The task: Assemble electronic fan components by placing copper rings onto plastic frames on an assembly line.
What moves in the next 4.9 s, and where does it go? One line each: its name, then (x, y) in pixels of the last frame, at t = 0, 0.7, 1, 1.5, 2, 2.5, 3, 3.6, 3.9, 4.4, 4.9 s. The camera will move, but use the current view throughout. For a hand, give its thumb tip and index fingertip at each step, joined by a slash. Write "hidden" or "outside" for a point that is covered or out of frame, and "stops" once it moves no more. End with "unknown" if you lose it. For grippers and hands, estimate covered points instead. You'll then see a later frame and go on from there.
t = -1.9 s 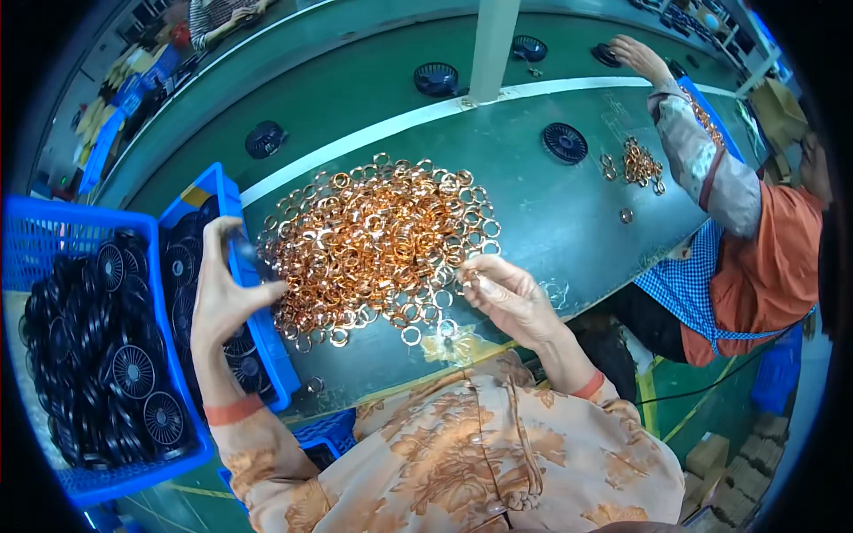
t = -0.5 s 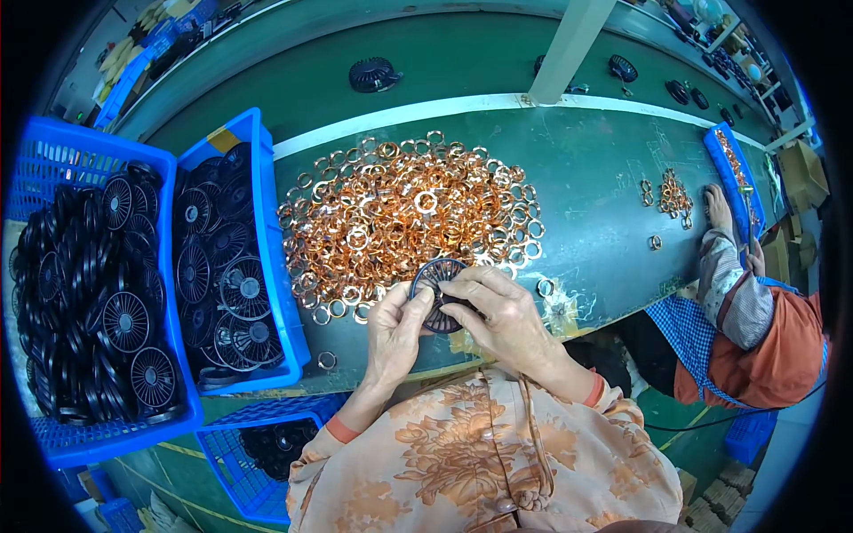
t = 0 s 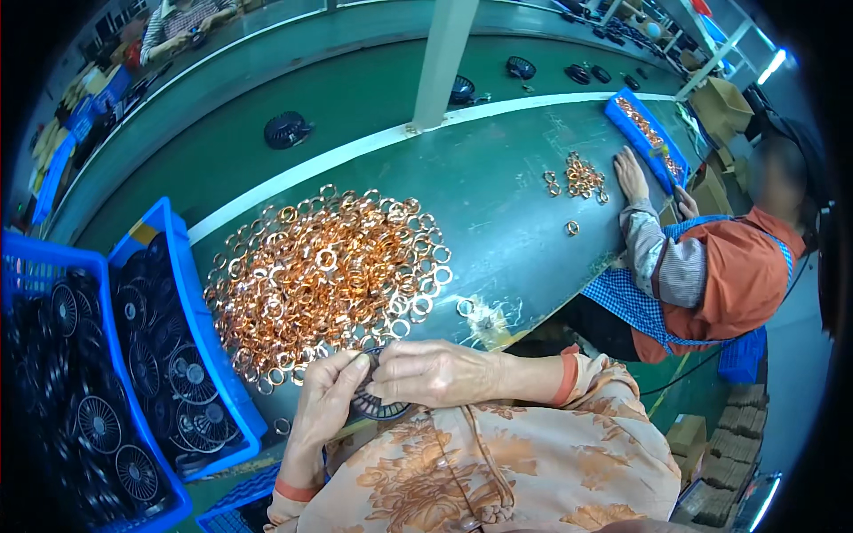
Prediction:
black round fan grille: (378, 386) (489, 212) (614, 162) (614, 162) (614, 162) (614, 162) (614, 162) (614, 162) (614, 162) hidden hidden
black round fan grille: hidden hidden hidden (193, 379) (183, 371) (354, 332) (368, 335) (369, 331) (372, 337) (394, 355) (378, 345)
copper ring: (465, 306) (465, 306) (465, 306) (464, 296) (398, 335) (404, 332) (381, 334) (367, 334) (370, 341) hidden hidden
left hand: (364, 361)/(374, 364) (387, 349)/(353, 306) (295, 369)/(273, 348) (195, 385)/(172, 370) (190, 381)/(175, 364) (351, 340)/(318, 307) (341, 337)/(353, 324) (362, 348)/(354, 324) (363, 350)/(357, 327) (384, 357)/(384, 339) (362, 338)/(369, 324)
right hand: (397, 392)/(376, 383) (484, 226)/(490, 211) (488, 238)/(494, 214) (469, 295)/(472, 297) (405, 332)/(398, 324) (414, 338)/(401, 317) (389, 345)/(381, 319) (379, 344)/(373, 322) (382, 349)/(376, 327) (402, 372)/(396, 353) (389, 361)/(388, 342)

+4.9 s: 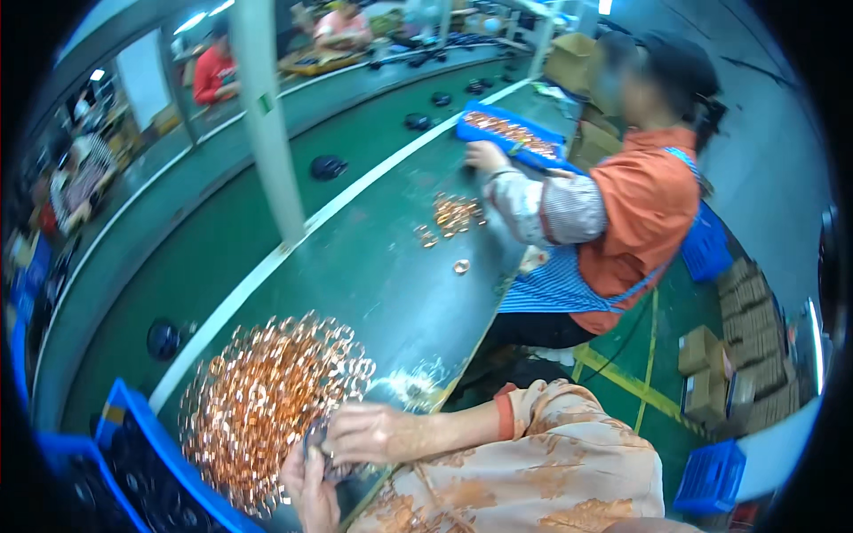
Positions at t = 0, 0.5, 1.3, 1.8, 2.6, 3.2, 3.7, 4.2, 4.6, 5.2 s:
black round fan grille: (328, 449) (331, 443) (382, 235) hidden hidden hidden hidden hidden hidden hidden
black round fan grille: hidden hidden hidden hidden (153, 502) (182, 528) (261, 439) (251, 442) (249, 444) (306, 437)
copper ring: hidden hidden hidden (354, 327) (342, 351) (331, 394) (343, 400) (322, 410) (309, 427) hidden
left hand: (313, 447)/(317, 434) (325, 447)/(317, 431) (306, 469)/(274, 452) (289, 490)/(269, 478) (165, 498)/(134, 492) (188, 504)/(170, 498) (288, 431)/(290, 418) (282, 431)/(291, 418) (290, 431)/(294, 419) (299, 437)/(313, 433)
right hand: (341, 458)/(332, 444) (332, 449)/(317, 419) (378, 271)/(378, 251) (357, 325)/(359, 322) (354, 340)/(353, 341) (334, 390)/(325, 387) (349, 400)/(334, 389) (332, 420)/(317, 399) (321, 434)/(304, 417) (334, 449)/(323, 436)

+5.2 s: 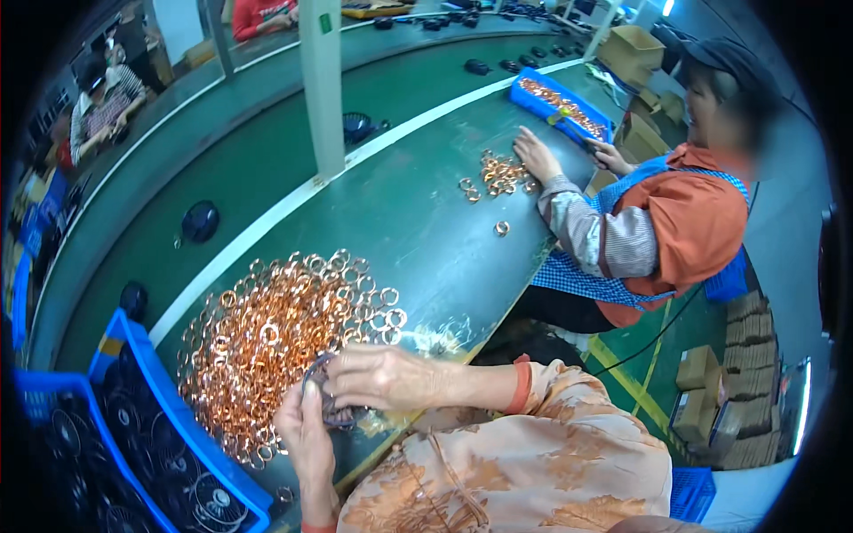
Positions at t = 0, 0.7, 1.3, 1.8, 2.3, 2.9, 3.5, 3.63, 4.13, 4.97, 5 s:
black round fan grille: (333, 390) (411, 406) (377, 320) (431, 218) (473, 141) stops
black round fan grille: hidden hidden hidden hidden hidden hidden (134, 461) (128, 463) (308, 408) (312, 400) (311, 401)
copper ring: hidden hidden hidden hidden (399, 284) (392, 335) (329, 373) (329, 378) (335, 387) (321, 396) (321, 396)
left hand: (308, 384)/(323, 380) (353, 414)/(350, 384) (368, 401)/(323, 361) (264, 435)/(231, 413) (159, 439)/(139, 424) (164, 426)/(139, 423) (140, 447)/(124, 443) (141, 444)/(139, 446) (296, 408)/(303, 397) (320, 406)/(308, 387) (320, 407)/(309, 389)
right hand: (346, 401)/(336, 387) (373, 430)/(354, 393) (386, 321)/(381, 306) (401, 293)/(396, 284) (404, 284)/(408, 284) (385, 323)/(379, 318) (340, 375)/(326, 362) (341, 383)/(326, 366) (343, 396)/(328, 374) (334, 400)/(319, 385) (335, 403)/(322, 388)

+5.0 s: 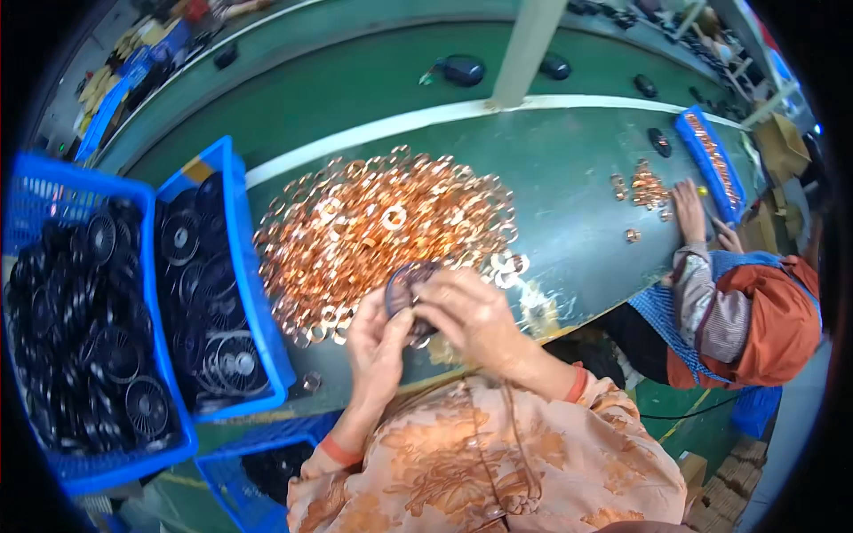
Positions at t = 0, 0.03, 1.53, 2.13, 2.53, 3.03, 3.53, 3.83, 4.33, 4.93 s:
black round fan grille: (417, 300) (415, 302) (664, 147) stops
black round fan grille: (237, 364) (237, 364) (237, 364) (237, 364) (243, 358) (219, 343) (399, 305) (394, 308) (397, 315) (426, 330)
copper ring: hidden hidden hidden (344, 363) (391, 334) (415, 331) (438, 309) (408, 313) hidden hidden
left hand: (406, 311)/(401, 288) (406, 312)/(402, 289) (348, 389)/(326, 365) (304, 395)/(300, 384) (269, 385)/(226, 346) (223, 351)/(220, 335) (371, 308)/(387, 294) (372, 314)/(387, 302) (379, 322)/(385, 308) (414, 330)/(409, 314)
right hand: (425, 311)/(421, 290) (426, 314)/(423, 294) (436, 357)/(436, 344) (359, 372)/(352, 363) (401, 324)/(394, 325) (414, 328)/(408, 323) (442, 317)/(430, 292) (416, 325)/(411, 301) (403, 328)/(400, 306) (422, 336)/(419, 298)

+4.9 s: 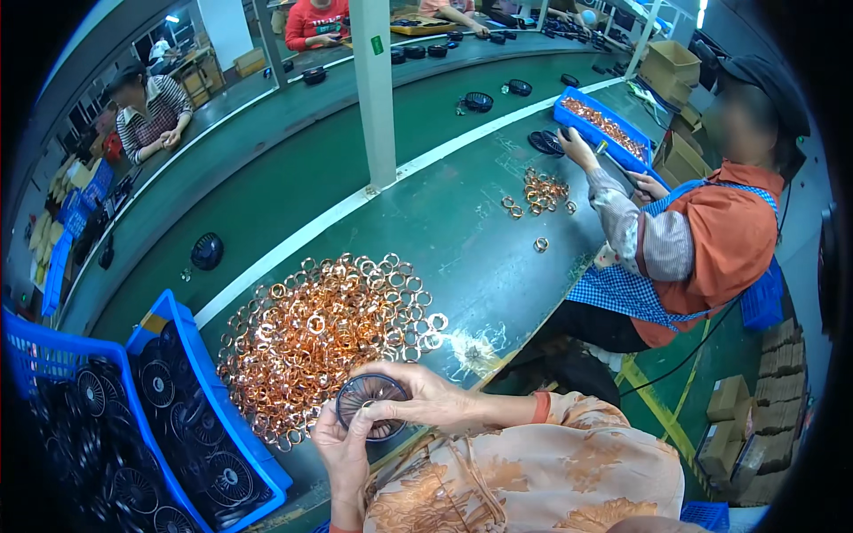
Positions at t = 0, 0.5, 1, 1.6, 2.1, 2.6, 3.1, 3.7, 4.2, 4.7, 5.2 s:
black round fan grille: (372, 406) (394, 348) (479, 208) (479, 208) (479, 208) (479, 208) (479, 208) (479, 208) (479, 208) hidden hidden
black round fan grille: hidden hidden hidden hidden hidden (180, 420) (330, 362) (349, 359) (345, 364) (349, 363) (367, 374)
copper ring: hidden hidden hidden (436, 312) (430, 310) (409, 328) (391, 346) (378, 360) (362, 364) (365, 360) hidden
left hand: (364, 410)/(357, 399) (376, 403)/(342, 367) (363, 407)/(338, 381) (301, 424)/(277, 403) (192, 402)/(174, 405) (190, 422)/(169, 411) (319, 369)/(320, 355) (338, 366)/(349, 355) (358, 381)/(348, 357) (366, 380)/(353, 361) (367, 388)/(358, 375)
right hand: (368, 413)/(357, 383) (394, 357)/(392, 339) (452, 278)/(452, 258) (438, 312)/(439, 312) (434, 293)/(430, 299) (408, 326)/(404, 322) (398, 348)/(384, 335) (386, 370)/(375, 344) (372, 373)/(362, 351) (373, 368)/(368, 349) (379, 387)/(369, 371)

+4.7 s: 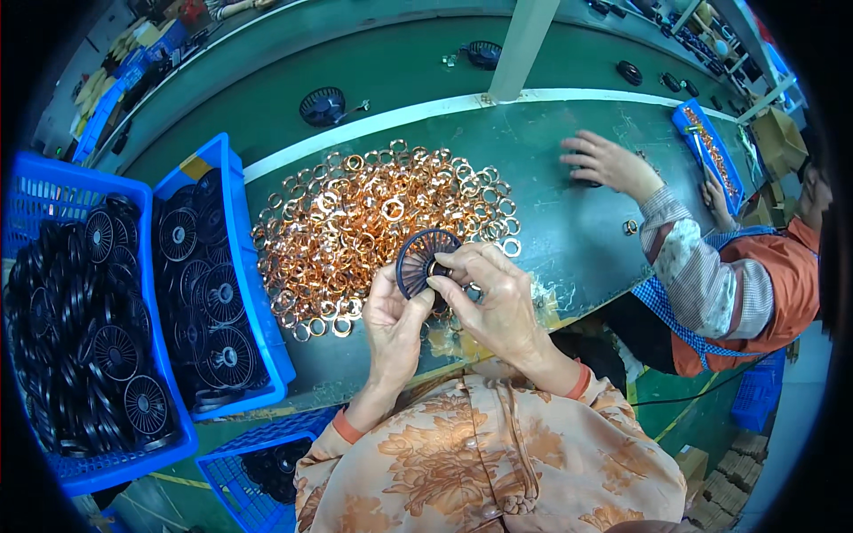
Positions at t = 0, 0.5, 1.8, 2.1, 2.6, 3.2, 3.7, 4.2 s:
black round fan grille: (432, 268) (454, 287) (572, 147) stops
black round fan grille: hidden hidden hidden hidden (212, 242) (385, 286) (400, 284) (408, 284)
copper ring: hidden hidden hidden (512, 194) (485, 238) (429, 279) (412, 278) (407, 286)
left hand: (427, 291)/(419, 266) (427, 302)/(421, 283) (327, 309)/(301, 279) (229, 265)/(210, 238) (221, 246)/(207, 228) (358, 284)/(374, 270) (378, 293)/(386, 272) (405, 308)/(397, 279)
right hand: (441, 281)/(445, 259) (440, 304)/(438, 283) (529, 178)/(525, 160) (520, 198)/(518, 192) (501, 231)/(497, 226) (434, 284)/(420, 266) (418, 295)/(413, 268) (417, 297)/(416, 276)

